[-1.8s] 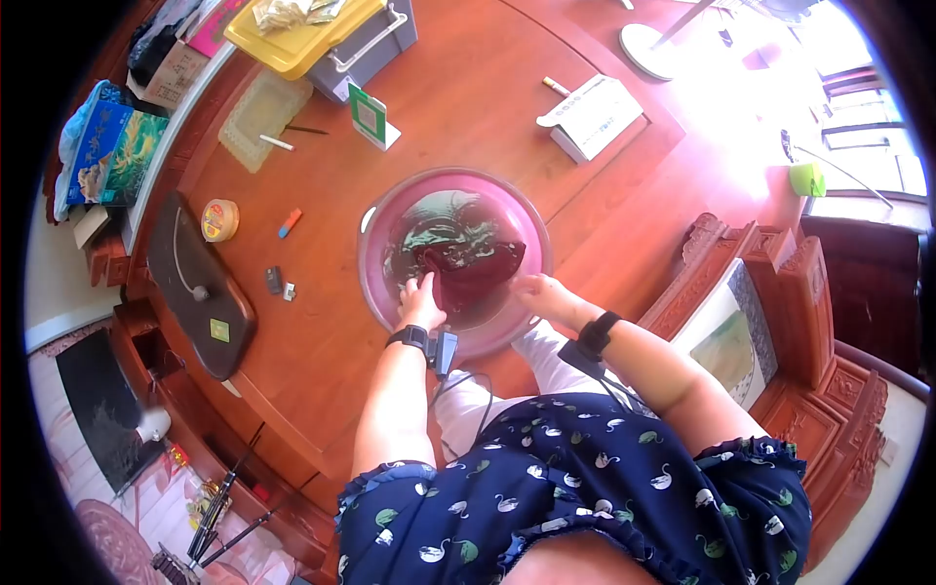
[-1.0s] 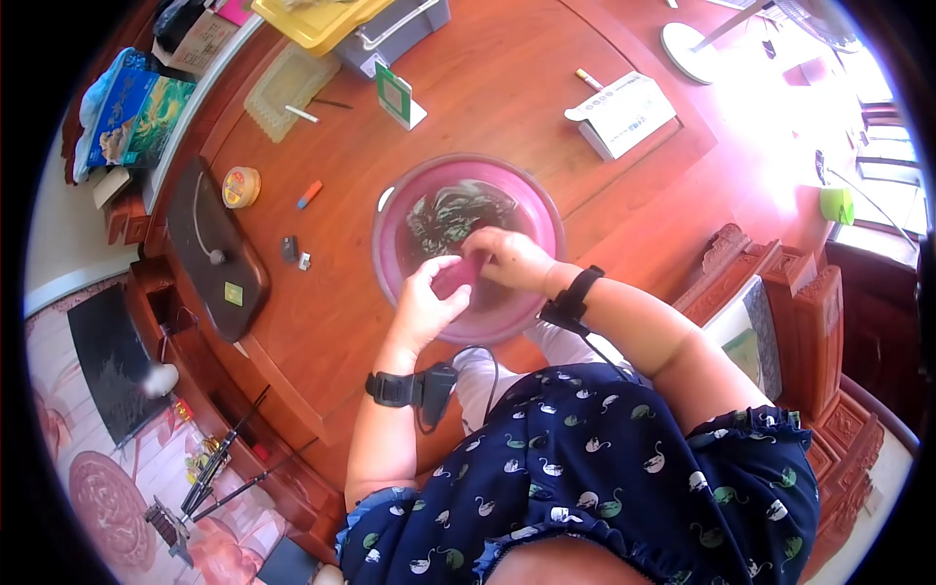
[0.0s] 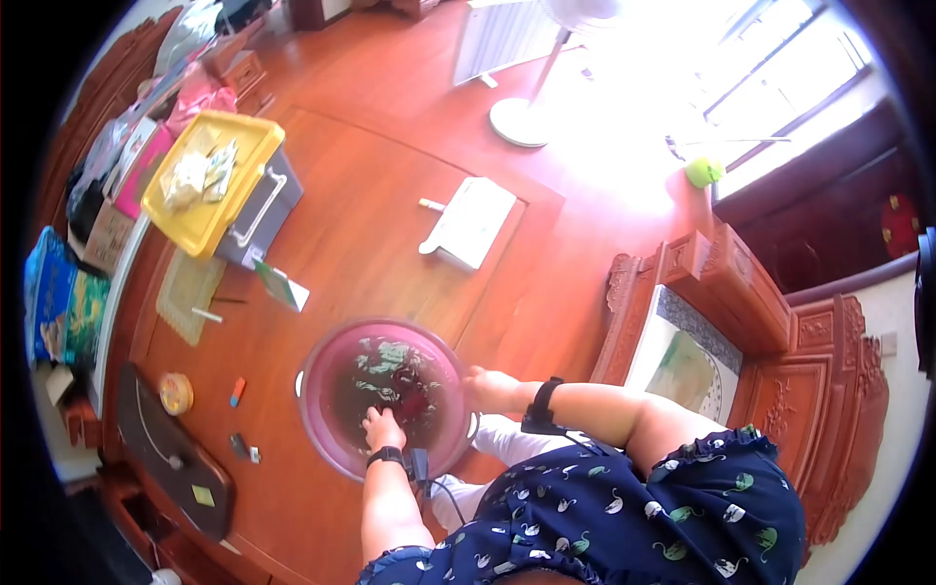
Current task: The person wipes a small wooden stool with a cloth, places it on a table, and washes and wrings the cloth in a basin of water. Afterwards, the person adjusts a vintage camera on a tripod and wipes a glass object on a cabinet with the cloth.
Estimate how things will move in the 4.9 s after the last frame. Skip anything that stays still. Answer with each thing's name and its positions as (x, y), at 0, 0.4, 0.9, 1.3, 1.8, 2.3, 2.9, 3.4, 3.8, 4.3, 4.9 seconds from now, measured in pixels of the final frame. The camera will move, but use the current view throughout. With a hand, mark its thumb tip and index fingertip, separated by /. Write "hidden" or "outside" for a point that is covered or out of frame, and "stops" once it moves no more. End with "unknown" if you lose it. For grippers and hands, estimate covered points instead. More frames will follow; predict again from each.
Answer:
dark red cloth: (408, 401) (399, 417) (382, 418) (384, 429) (380, 433) (394, 426) (392, 410) (389, 407) (390, 411) (400, 417) (386, 432)
left hand: (398, 432)/(388, 412) (387, 440)/(382, 431) (356, 443)/(348, 422) (353, 416)/(380, 399) (362, 411)/(386, 400) (368, 397)/(392, 393) (380, 438)/(366, 421) (374, 434)/(366, 429) (392, 429)/(360, 428) (382, 428)/(385, 408) (356, 415)/(381, 405)
right hand: (470, 401)/(461, 393) (442, 429)/(407, 385) (412, 412)/(401, 395) (389, 444)/(380, 425) (378, 444)/(373, 423) (367, 405)/(375, 404) (412, 389)/(402, 385) (393, 377)/(373, 366) (416, 402)/(392, 393) (425, 433)/(386, 384) (371, 420)/(377, 414)

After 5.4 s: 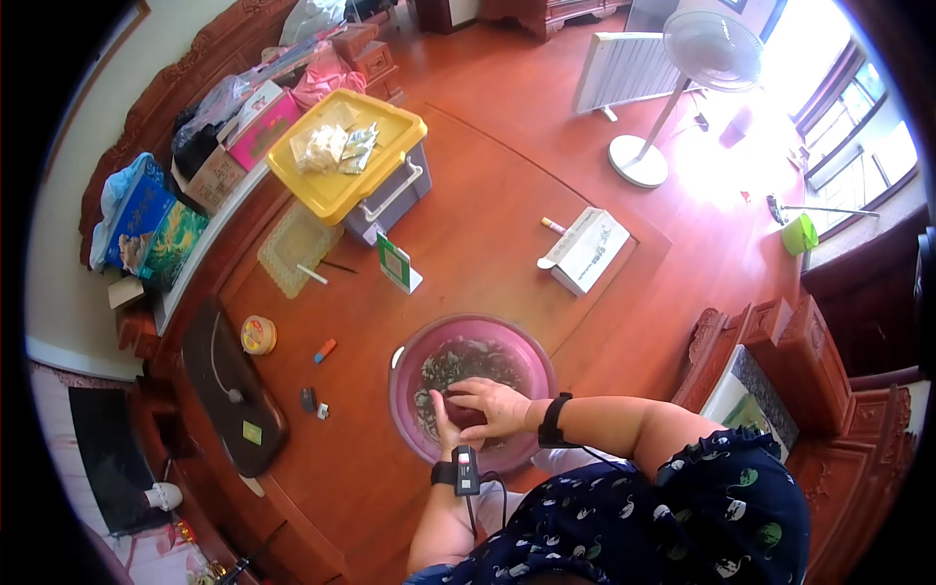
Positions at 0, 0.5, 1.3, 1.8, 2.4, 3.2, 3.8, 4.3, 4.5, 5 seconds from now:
dark red cloth: (464, 412) (463, 411) (476, 398) (483, 391) (476, 393) (450, 411) (472, 396) (477, 398) (475, 398) (453, 410)
left hand: (430, 392)/(467, 381) (443, 387)/(473, 387) (451, 407)/(449, 406) (467, 407)/(454, 397) (470, 425)/(473, 396) (414, 426)/(423, 397) (472, 417)/(478, 417) (475, 420)/(485, 424) (471, 416)/(488, 417) (449, 400)/(472, 387)
right hand: (467, 435)/(454, 399) (457, 422)/(456, 402) (504, 371)/(508, 361) (523, 389)/(514, 373) (530, 401)/(524, 389) (495, 410)/(488, 390) (466, 379)/(466, 375) (470, 375)/(475, 374) (470, 381)/(476, 376) (468, 410)/(462, 400)

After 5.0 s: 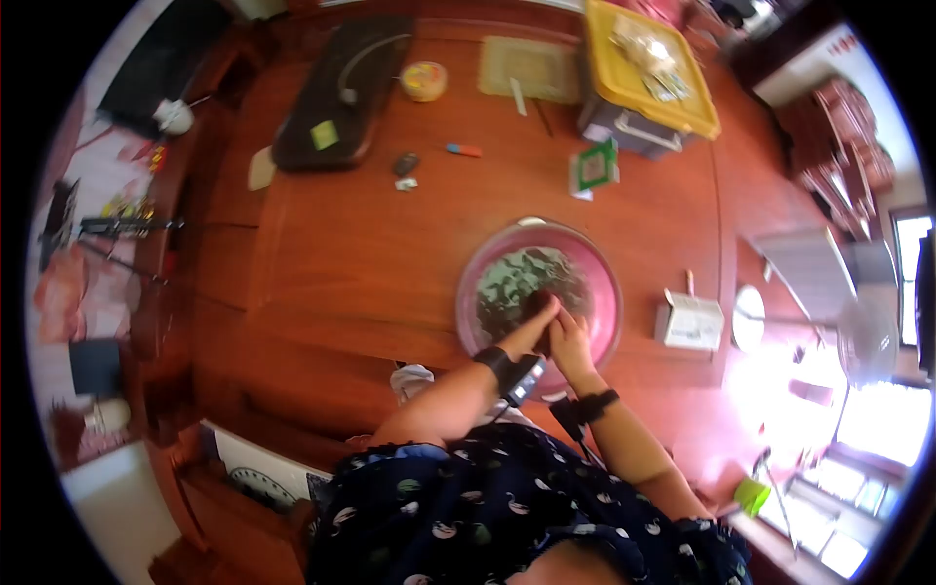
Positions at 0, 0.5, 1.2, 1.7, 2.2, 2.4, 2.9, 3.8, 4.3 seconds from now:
dark red cloth: (538, 307) (566, 311) (565, 323) (569, 332) (555, 350) (568, 330) (564, 337) (556, 346) (390, 347)
left hand: (551, 298)/(567, 309) (569, 320)/(577, 333) (565, 362)/(549, 354) (570, 352)/(556, 328) (573, 334)/(568, 357) (572, 361)/(571, 353) (547, 352)/(553, 317) (538, 361)/(538, 324) (370, 344)/(389, 334)
right hand: (553, 321)/(552, 308) (595, 307)/(581, 308) (564, 299)/(563, 305) (576, 314)/(567, 312) (577, 336)/(567, 319) (587, 322)/(581, 310) (558, 356)/(567, 338) (557, 364)/(570, 329) (407, 363)/(404, 319)

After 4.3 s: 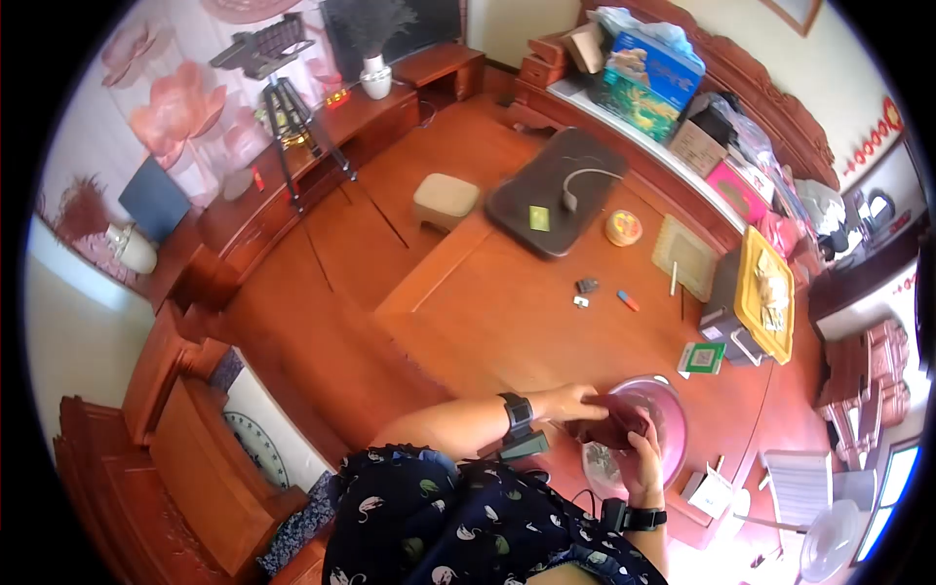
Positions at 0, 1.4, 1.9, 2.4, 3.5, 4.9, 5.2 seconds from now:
dark red cloth: (614, 421) (426, 368) (402, 357) (402, 329) (414, 338) (451, 359) (434, 384)
left hand: (605, 414)/(603, 413) (390, 364)/(417, 351) (354, 352)/(377, 337) (337, 348)/(347, 332) (316, 329)/(322, 319) (424, 417)/(425, 405) (427, 388)/(429, 363)
right hand: (633, 436)/(636, 408) (456, 352)/(444, 340) (457, 310)/(448, 311) (490, 271)/(482, 254) (516, 321)/(514, 305) (449, 320)/(443, 310) (453, 334)/(447, 308)

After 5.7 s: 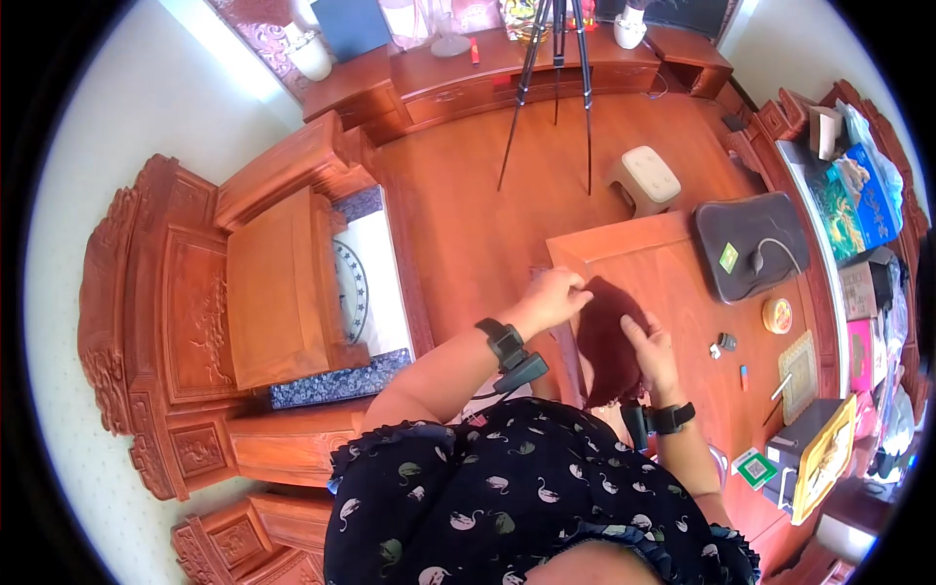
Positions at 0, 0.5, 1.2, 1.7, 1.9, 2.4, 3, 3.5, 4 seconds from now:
dark red cloth: (608, 339) (569, 290) (547, 242) (655, 254) (641, 262) hidden hidden hidden hidden
vintage bellows camera on tripod: (559, 18) (559, 18) (559, 18) (559, 18) (559, 18) (559, 18) outside stops
left hand: (586, 297)/(578, 289) (553, 257)/(583, 275) (538, 220)/(552, 213) (519, 150)/(523, 154) (504, 99)/(511, 95) (520, 23)/(519, 16) outside outside outside
right hand: (625, 319)/(622, 309) (571, 270)/(563, 264) (553, 220)/(538, 224) (645, 259)/(668, 252) (651, 234)/(671, 230) (594, 30)/(606, 31) outside outside outside

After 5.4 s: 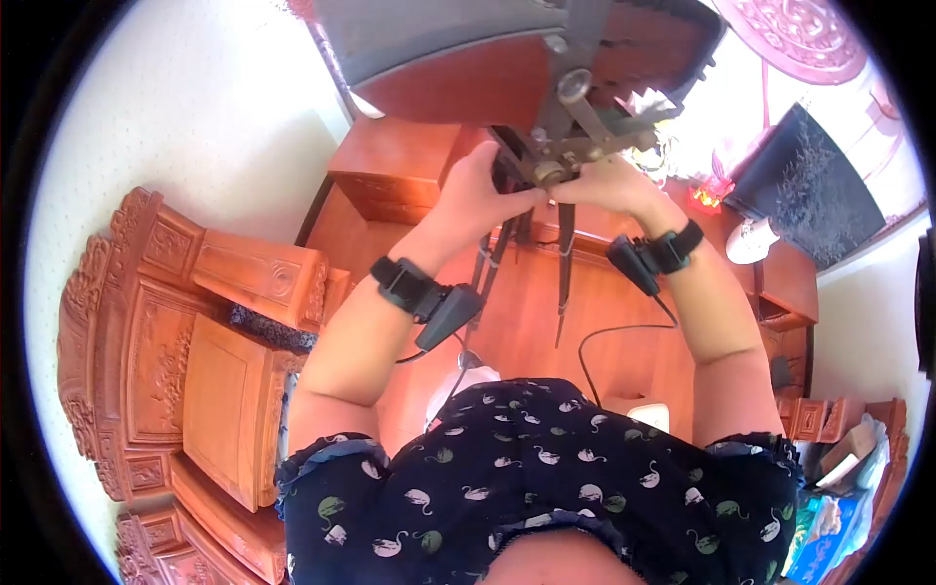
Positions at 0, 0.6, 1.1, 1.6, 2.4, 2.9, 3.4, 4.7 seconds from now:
vintage bellows camera on tripod: (548, 73) (344, 50) (329, 14) (316, 18) (251, 44) (241, 41) (229, 51) (225, 51)
left hand: (540, 197)/(520, 170) (383, 120)/(357, 121) (357, 83)/(337, 89) (339, 79)/(323, 91) (279, 86)/(267, 96) (265, 86)/(254, 97) (252, 86)/(242, 93) (243, 80)/(243, 78)
right hand: (555, 191)/(540, 147) (388, 115)/(377, 110) (364, 82)/(343, 80) (339, 83)/(322, 82) (281, 92)/(271, 94) (265, 87)/(262, 90) (255, 89)/(251, 93) (246, 81)/(252, 78)

